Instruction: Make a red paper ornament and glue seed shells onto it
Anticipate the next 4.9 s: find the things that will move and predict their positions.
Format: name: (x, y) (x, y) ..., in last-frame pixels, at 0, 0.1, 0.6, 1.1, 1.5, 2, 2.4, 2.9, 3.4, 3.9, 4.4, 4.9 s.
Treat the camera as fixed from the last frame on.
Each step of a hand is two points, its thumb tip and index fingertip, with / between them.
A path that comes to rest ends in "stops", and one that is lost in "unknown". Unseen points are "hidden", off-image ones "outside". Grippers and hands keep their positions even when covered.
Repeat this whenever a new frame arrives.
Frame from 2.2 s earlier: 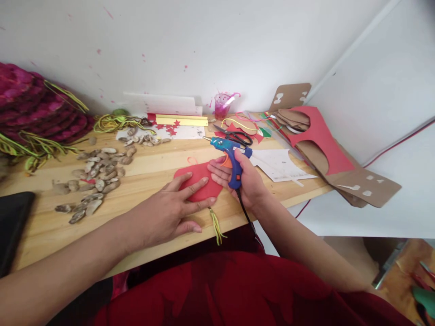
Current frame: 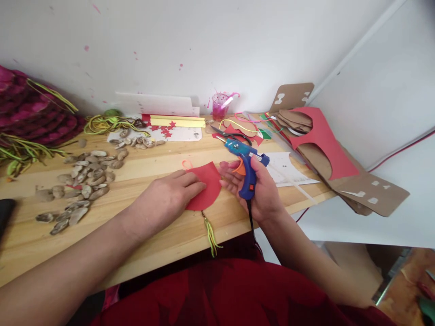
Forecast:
blue hot glue gun with glue stick: (246, 159) (247, 158) (244, 165) (234, 167) (229, 164) (228, 164) (229, 165) (228, 164) (229, 165) (228, 163) (229, 164) (232, 171)
left hand: (195, 192)/(203, 190) (192, 190)/(207, 182) (192, 188)/(202, 185) stops
right hand: (250, 154)/(234, 165) (252, 153)/(235, 165) (242, 162)/(231, 170) (228, 170)/(234, 192) (222, 168)/(231, 190) (221, 169)/(232, 186) (223, 171)/(236, 189) (221, 169)/(234, 186) (223, 171)/(236, 189) (221, 169)/(236, 187) (223, 171)/(239, 187) (227, 178)/(246, 196)

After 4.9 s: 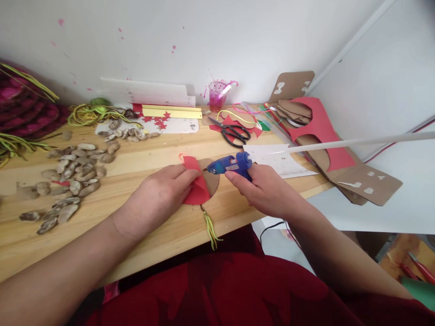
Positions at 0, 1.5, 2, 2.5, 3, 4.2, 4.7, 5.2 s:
blue hot glue gun with glue stick: (232, 164) (245, 190) (266, 186) (244, 156) (240, 154) (241, 154) (240, 155) (246, 155)
left hand: (191, 183)/(196, 180) (194, 182)/(199, 174) (197, 186)/(203, 171) (192, 184)/(205, 168) (199, 204)/(213, 188) (200, 190)/(203, 162) (203, 201)/(212, 184) (203, 184)/(208, 185)
right hand: (226, 171)/(246, 189) (240, 199)/(261, 216) (260, 189)/(263, 214) (248, 146)/(235, 165) (242, 150)/(231, 162) (244, 149)/(233, 164) (243, 151)/(232, 162) (250, 150)/(236, 164)

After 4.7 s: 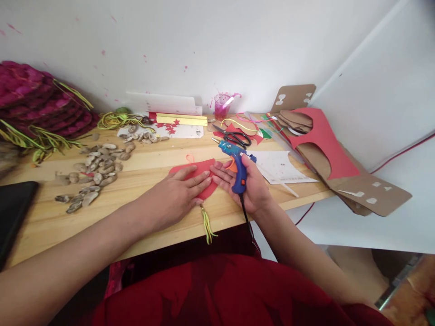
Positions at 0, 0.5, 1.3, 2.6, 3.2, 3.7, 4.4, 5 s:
blue hot glue gun with glue stick: (238, 158) (242, 158) (244, 148) (242, 161) (232, 157) stops
left hand: (203, 198)/(212, 185) (203, 182)/(208, 184) (200, 174)/(209, 168) (199, 174)/(200, 180) stops
right hand: (241, 154)/(230, 164) (247, 154)/(233, 165) (249, 144)/(233, 157) (238, 160)/(236, 179) (226, 160)/(234, 182) (225, 160)/(235, 182) (226, 162)/(238, 182) (225, 161)/(235, 179)

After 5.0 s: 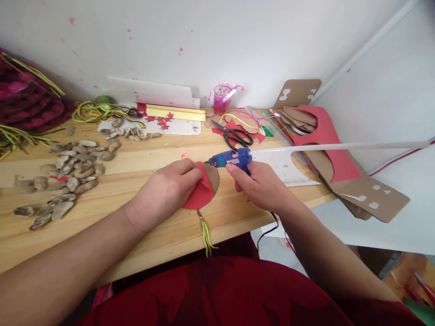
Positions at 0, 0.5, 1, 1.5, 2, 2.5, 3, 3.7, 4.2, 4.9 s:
blue hot glue gun with glue stick: (233, 159) (233, 159) (232, 159) (232, 159) (236, 164) (241, 173) (246, 185) (248, 190) (248, 190) (254, 189)
right hand: (227, 164)/(238, 184) (226, 164)/(239, 184) (225, 164)/(236, 182) (226, 164)/(239, 183) (229, 169)/(247, 191) (235, 178)/(256, 200) (240, 191)/(263, 214) (243, 197)/(264, 218) (244, 196)/(265, 219) (250, 195)/(252, 213)

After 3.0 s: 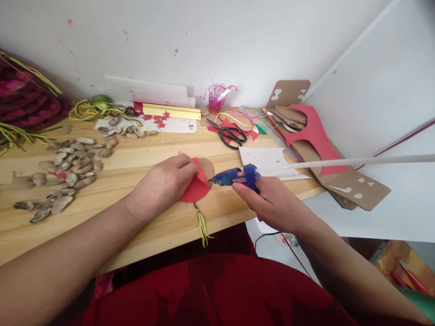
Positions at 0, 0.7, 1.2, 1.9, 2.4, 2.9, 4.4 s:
blue hot glue gun with glue stick: (239, 177) (241, 182) (241, 182) (247, 181) (251, 171) (245, 165) (239, 163)
red paper ornament with tassel: (193, 181) (193, 180) (193, 180) (193, 180) (195, 181) (193, 180) (185, 176)
left hand: (194, 173)/(193, 178) (194, 173)/(194, 177) (193, 173)/(193, 178) (194, 174)/(197, 176) (193, 174)/(200, 172) (195, 177)/(204, 170) (224, 183)/(225, 180)
right hand: (234, 182)/(255, 203) (236, 188)/(256, 207) (237, 187)/(256, 208) (242, 186)/(245, 204) (265, 157)/(241, 188) (239, 179)/(234, 182) (232, 183)/(232, 161)

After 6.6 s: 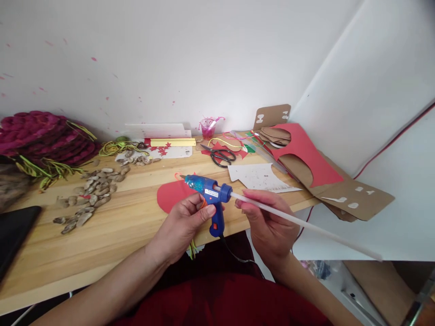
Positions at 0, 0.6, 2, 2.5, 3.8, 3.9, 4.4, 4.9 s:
blue hot glue gun with glue stick: (209, 193) (216, 190) (223, 163) (218, 166) (218, 166) (218, 166) (218, 158) (222, 157)
red paper ornament with tassel: (177, 195) (177, 195) (187, 196) stops
left hand: (218, 205)/(219, 199) (229, 207)/(225, 205) (190, 199)/(201, 184) (194, 214)/(206, 197) (201, 209)/(198, 181) (199, 211)/(200, 186) (191, 195)/(192, 188) (195, 187)/(207, 178)
right hand: (241, 202)/(245, 195) (216, 221)/(217, 196) (222, 168)/(213, 172) (214, 171)/(211, 174) (213, 170)/(211, 175) (213, 171)/(211, 175) (216, 163)/(212, 167) (220, 159)/(212, 167)

